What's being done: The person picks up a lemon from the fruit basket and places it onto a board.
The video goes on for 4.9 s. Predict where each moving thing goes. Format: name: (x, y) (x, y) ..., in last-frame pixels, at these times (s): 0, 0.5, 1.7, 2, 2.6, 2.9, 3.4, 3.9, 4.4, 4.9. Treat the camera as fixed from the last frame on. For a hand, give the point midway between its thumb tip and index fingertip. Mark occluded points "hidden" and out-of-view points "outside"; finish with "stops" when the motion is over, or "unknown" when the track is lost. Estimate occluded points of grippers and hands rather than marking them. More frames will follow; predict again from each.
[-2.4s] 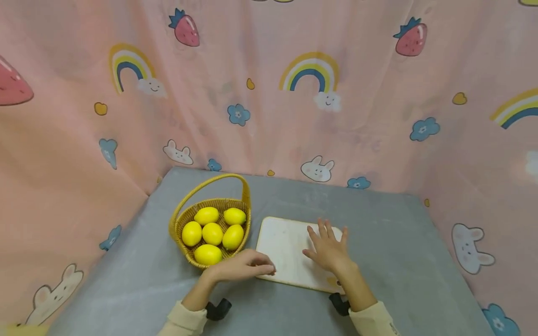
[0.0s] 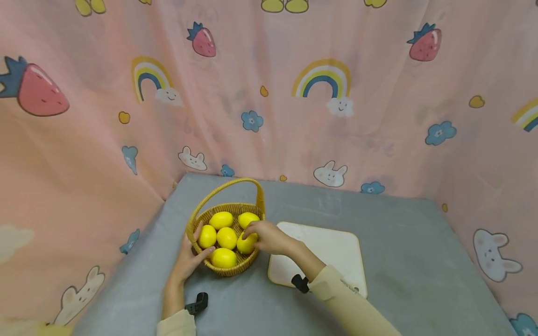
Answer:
yellow lemon: (246, 243) (245, 243) (244, 241) (255, 223) (342, 226) (356, 236) (353, 239) stops
right hand: (256, 241) (250, 243) (249, 241) (259, 220) (343, 219) (357, 227) (356, 232) (351, 232) (353, 232) (351, 223)

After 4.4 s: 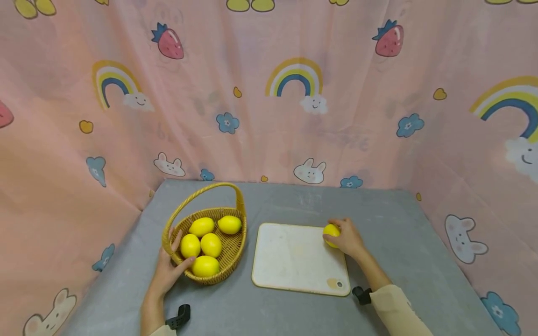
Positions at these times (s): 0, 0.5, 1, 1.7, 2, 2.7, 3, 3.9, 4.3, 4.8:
yellow lemon: (211, 245) (211, 245) (211, 245) (210, 244) (207, 245) (221, 229) (251, 220) (306, 238) (304, 237) (302, 238)
right hand: (333, 228) (330, 219) (265, 216) (215, 238) (211, 244) (224, 226) (255, 216) (308, 234) stops

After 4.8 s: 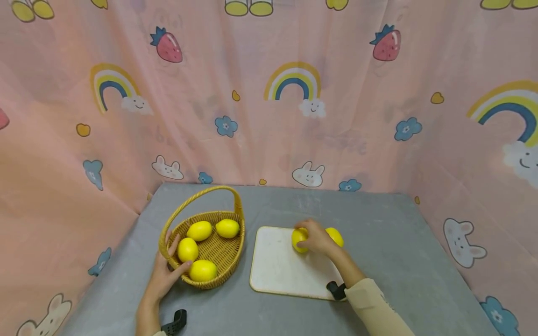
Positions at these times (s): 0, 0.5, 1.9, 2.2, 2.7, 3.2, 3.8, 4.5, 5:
yellow lemon: (203, 271) (203, 271) (201, 270) (200, 271) (204, 269) (205, 267) (207, 263) (232, 233) (271, 224)
right hand: (303, 236) (301, 236) (208, 267) (212, 266) (209, 266) (214, 266) (214, 263) (236, 234) (272, 226)

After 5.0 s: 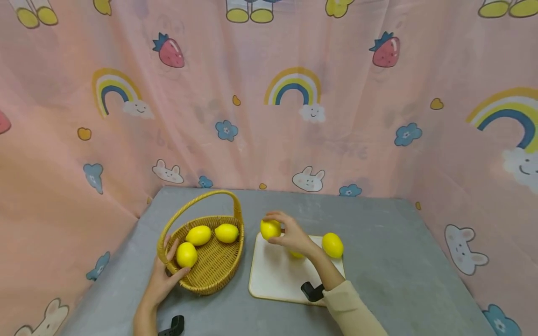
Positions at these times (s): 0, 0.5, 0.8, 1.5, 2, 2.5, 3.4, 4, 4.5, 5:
yellow lemon: (271, 229) (268, 245) stops
yellow lemon: (226, 233) (226, 233) (226, 233) (226, 233) (226, 233) (223, 236) (214, 249) (201, 269) (197, 275) (198, 273)
right hand: (272, 231) (273, 244) (272, 246) (265, 243) (245, 218) (226, 238) (223, 238) (213, 265) (202, 273) (203, 274)

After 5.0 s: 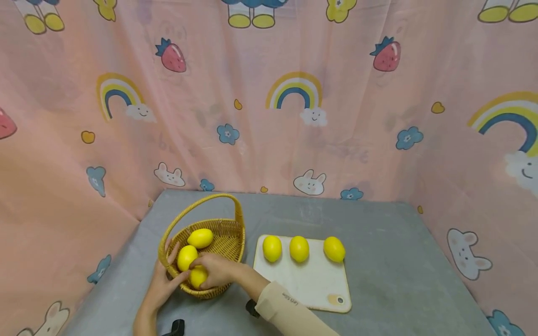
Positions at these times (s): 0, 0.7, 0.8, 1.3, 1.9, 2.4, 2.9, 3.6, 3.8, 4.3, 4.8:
yellow lemon: (198, 276) (251, 238) (264, 235) (328, 269) (340, 280) stops
right hand: (204, 277) (255, 235) (268, 233) (329, 265) (340, 276) (341, 275) (328, 249) (237, 241) (219, 247) (194, 260) (192, 268)

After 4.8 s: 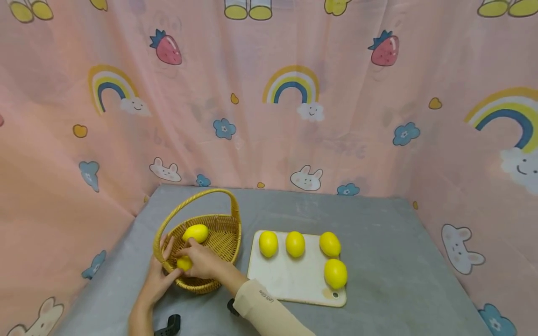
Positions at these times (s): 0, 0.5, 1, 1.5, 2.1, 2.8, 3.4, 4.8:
yellow lemon: (184, 263) (201, 245) (249, 229) (297, 257) (304, 278) (314, 275) stops
right hand: (188, 264) (205, 242) (254, 225) (300, 253) (305, 274) (269, 248) (210, 230) (209, 241)

